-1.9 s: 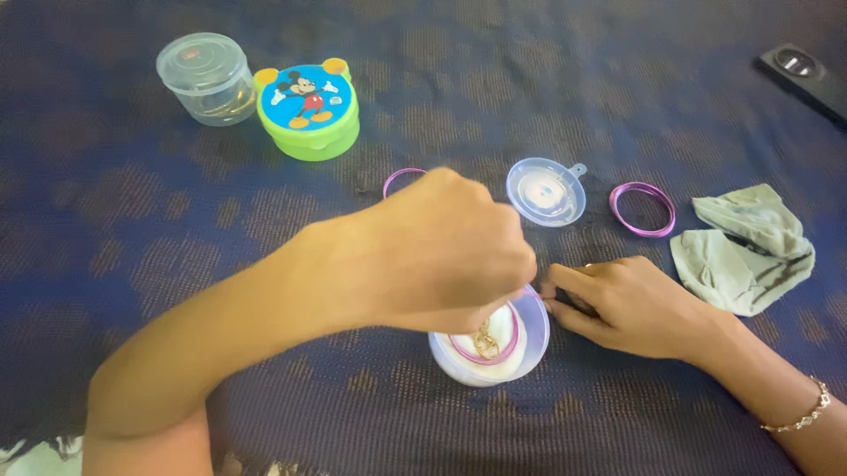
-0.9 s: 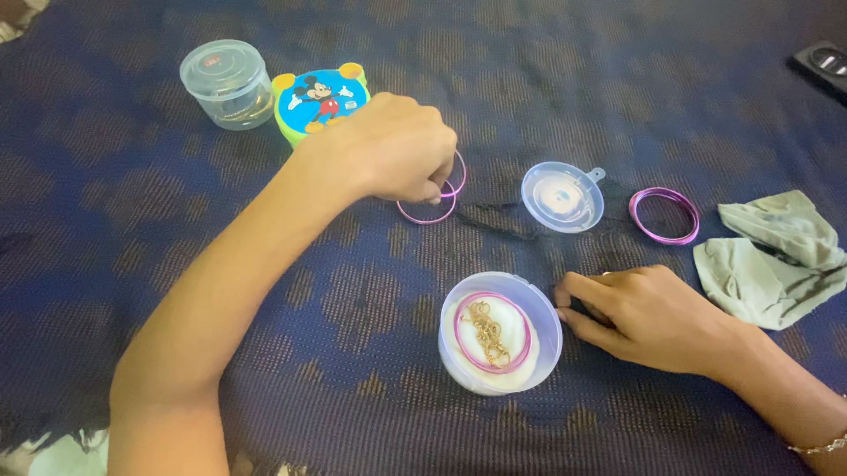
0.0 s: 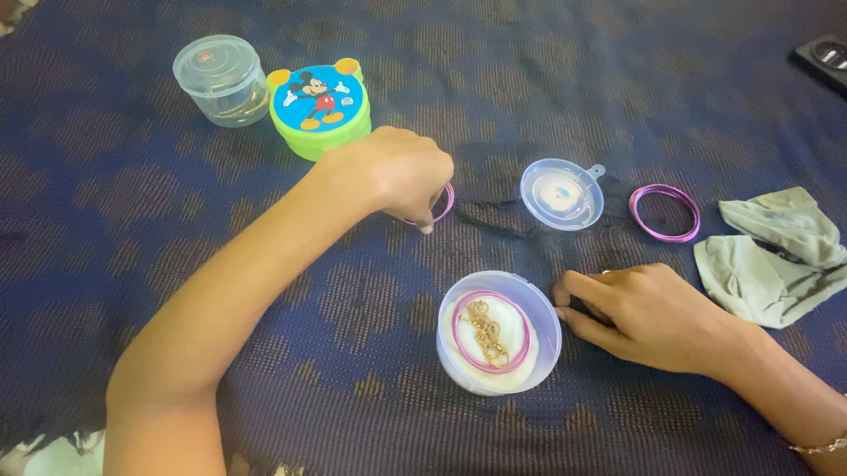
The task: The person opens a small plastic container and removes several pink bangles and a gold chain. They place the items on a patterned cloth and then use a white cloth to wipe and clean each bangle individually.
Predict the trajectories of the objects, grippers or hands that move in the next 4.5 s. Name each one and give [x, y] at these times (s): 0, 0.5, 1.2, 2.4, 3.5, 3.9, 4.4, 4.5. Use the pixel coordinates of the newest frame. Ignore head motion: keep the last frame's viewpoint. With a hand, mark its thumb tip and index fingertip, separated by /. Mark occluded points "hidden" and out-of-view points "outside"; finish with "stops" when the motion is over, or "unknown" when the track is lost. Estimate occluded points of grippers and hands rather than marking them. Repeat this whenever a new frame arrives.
thin pink bangle: [491, 332] [491, 332] [491, 332] hidden [440, 184] [430, 199] stops
left hand: [420, 232]/[412, 204] [428, 203]/[427, 193] [425, 215]/[430, 202] [484, 354]/[494, 343] [425, 190]/[417, 177] [414, 202]/[412, 189] [417, 224]/[419, 198] [423, 227]/[422, 199]

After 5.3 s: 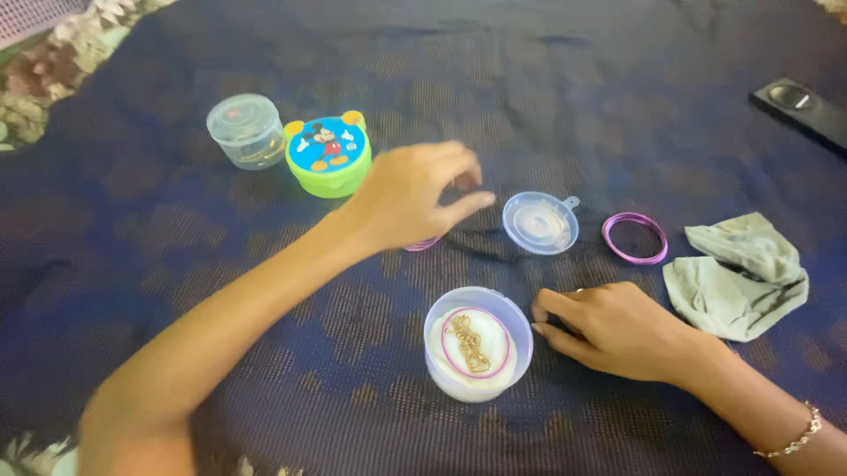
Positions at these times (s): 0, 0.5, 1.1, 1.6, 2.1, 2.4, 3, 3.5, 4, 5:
thin pink bangle: [475, 344] [475, 344] [475, 344] [475, 344] [475, 344] [475, 344] [474, 348] [466, 351] [486, 248] [396, 222]
left hand: [483, 204]/[461, 187] [406, 252]/[410, 221] [413, 256]/[405, 242] [411, 258]/[405, 246] [426, 292]/[429, 282] [453, 344]/[443, 341] [440, 367]/[432, 354] [447, 389]/[440, 364] [455, 276]/[442, 260] [388, 250]/[377, 239]

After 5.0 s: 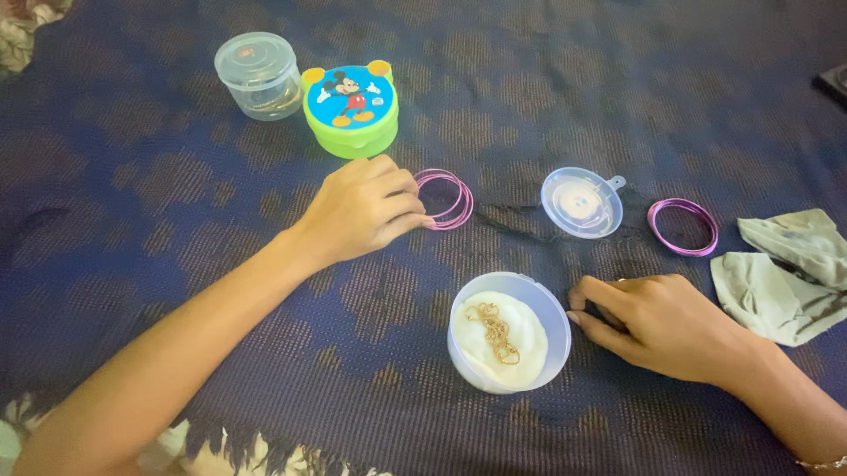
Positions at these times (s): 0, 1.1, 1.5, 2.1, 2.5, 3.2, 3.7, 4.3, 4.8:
gold chain: [495, 332] [495, 332] [495, 332] [489, 320] [491, 308] [669, 95] [578, 197] [566, 199] [566, 199]
translucent plastic tub with white padding: [508, 332] [508, 332] [508, 332] [508, 332] [508, 332] [508, 332] [508, 332] [498, 326] [516, 148]
right hand: [576, 327]/[578, 304] [580, 328]/[577, 308] [571, 331]/[563, 304] [485, 349]/[470, 321] [530, 307]/[508, 287] [740, 42]/[742, 21] [597, 187]/[591, 172] [512, 406]/[461, 272] [506, 212]/[537, 87]

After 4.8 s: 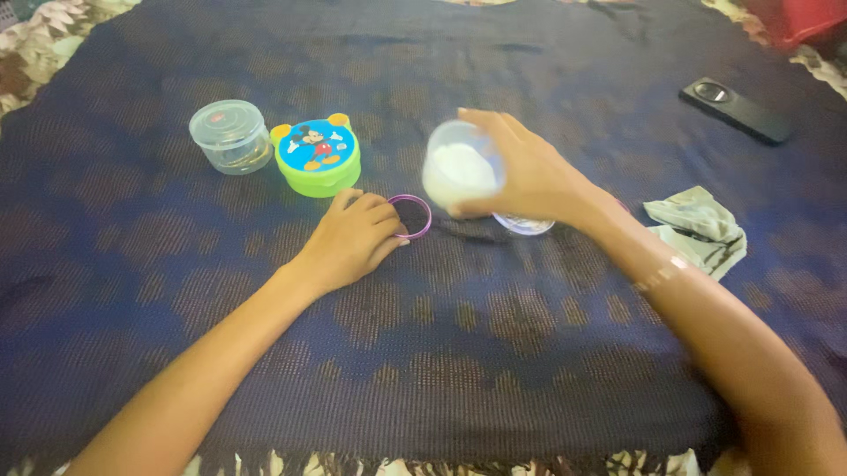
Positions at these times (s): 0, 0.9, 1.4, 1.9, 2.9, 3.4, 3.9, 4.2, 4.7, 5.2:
translucent plastic tub with white padding: [463, 168] hidden hidden [431, 158] stops
pale wiping cloth: [699, 231] [699, 231] [699, 231] [699, 231] [673, 245] [656, 226] [482, 306] [481, 302] [686, 221] [703, 208]
left hand: [404, 246]/[398, 234] [408, 229]/[402, 219] [387, 224]/[381, 218] [371, 239]/[367, 232] [384, 239]/[381, 228] [387, 240]/[384, 231] [387, 243]/[383, 233] [385, 241]/[383, 232] [389, 240]/[387, 228] [395, 241]/[403, 217]
right hand: [464, 216]/[472, 117] [400, 454]/[385, 413] unknown

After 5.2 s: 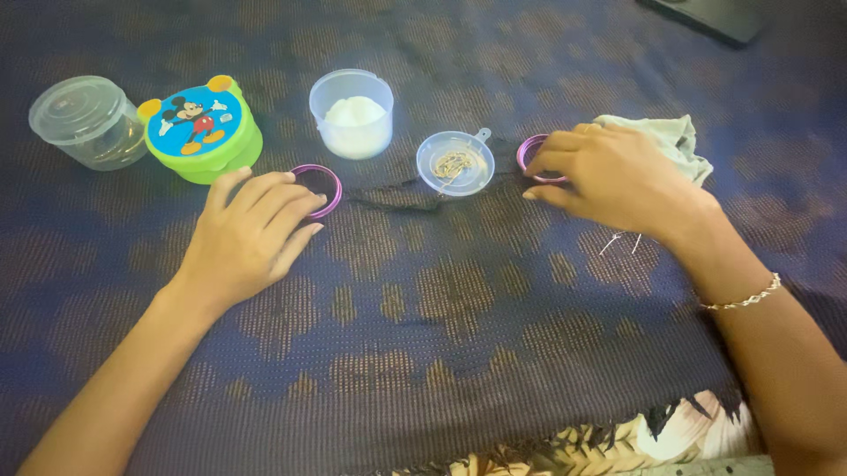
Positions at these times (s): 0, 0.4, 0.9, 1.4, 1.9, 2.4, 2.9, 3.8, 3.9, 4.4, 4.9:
thin pink bangle: hidden [546, 160] [562, 84] [454, 243] [430, 256] [438, 232] [440, 255] [430, 265] [440, 287] [444, 276] [454, 243]
pale wiping cloth: [664, 145] [664, 145] [664, 145] [664, 145] [664, 145] [655, 175] [508, 255] [530, 295] [542, 332] [680, 257] [542, 293]
left hand: [315, 230]/[317, 201] [315, 232]/[320, 214] [321, 229]/[321, 207] [439, 250]/[456, 254] [412, 235]/[444, 262] [419, 244]/[440, 248] [430, 262]/[454, 257] [441, 280]/[450, 278] [458, 303]/[466, 304] [418, 265]/[461, 286] [444, 269]/[467, 271]
right hand: [530, 199]/[534, 169] [543, 187]/[539, 171] [578, 118]/[570, 106] [482, 253]/[477, 233] [641, 90]/[648, 83] [623, 160]/[653, 156] [471, 301]/[450, 284] [642, 214]/[613, 246] [658, 239]/[612, 267] [681, 161]/[659, 164] [528, 268]/[525, 253]

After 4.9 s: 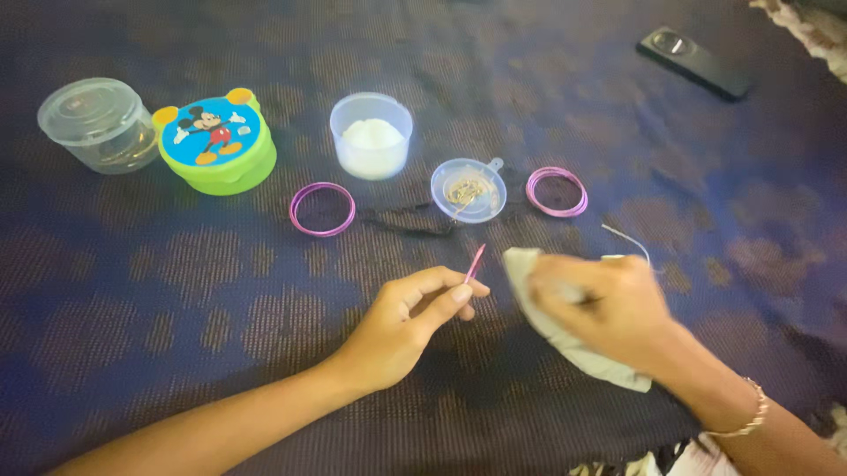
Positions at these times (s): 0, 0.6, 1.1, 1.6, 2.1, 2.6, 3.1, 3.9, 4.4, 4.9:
thin pink bangle: [474, 267] [467, 299] [479, 279] [478, 281] [478, 292] [478, 293] [476, 292] [485, 297] [481, 296] [477, 293]
pale wiping cloth: [572, 321] [545, 257] [559, 249] [557, 249] [565, 249] [530, 282] [523, 287] [583, 256] [523, 290] [520, 293]
left hand: [465, 293]/[484, 295] [465, 295]/[473, 313] [471, 306]/[476, 319] [467, 301]/[474, 318] [473, 296]/[485, 298] [473, 317]/[482, 319] [473, 316]/[476, 326] [477, 312]/[484, 314] [477, 317]/[478, 326] [474, 315]/[474, 323]
right hand: [543, 294]/[539, 280] [481, 291]/[484, 273] [493, 304]/[489, 284] [490, 295]/[486, 276] [490, 281]/[491, 264] [492, 277]/[490, 255] [495, 282]/[495, 257] [500, 293]/[499, 271] [496, 290]/[502, 261] [495, 286]/[497, 262]

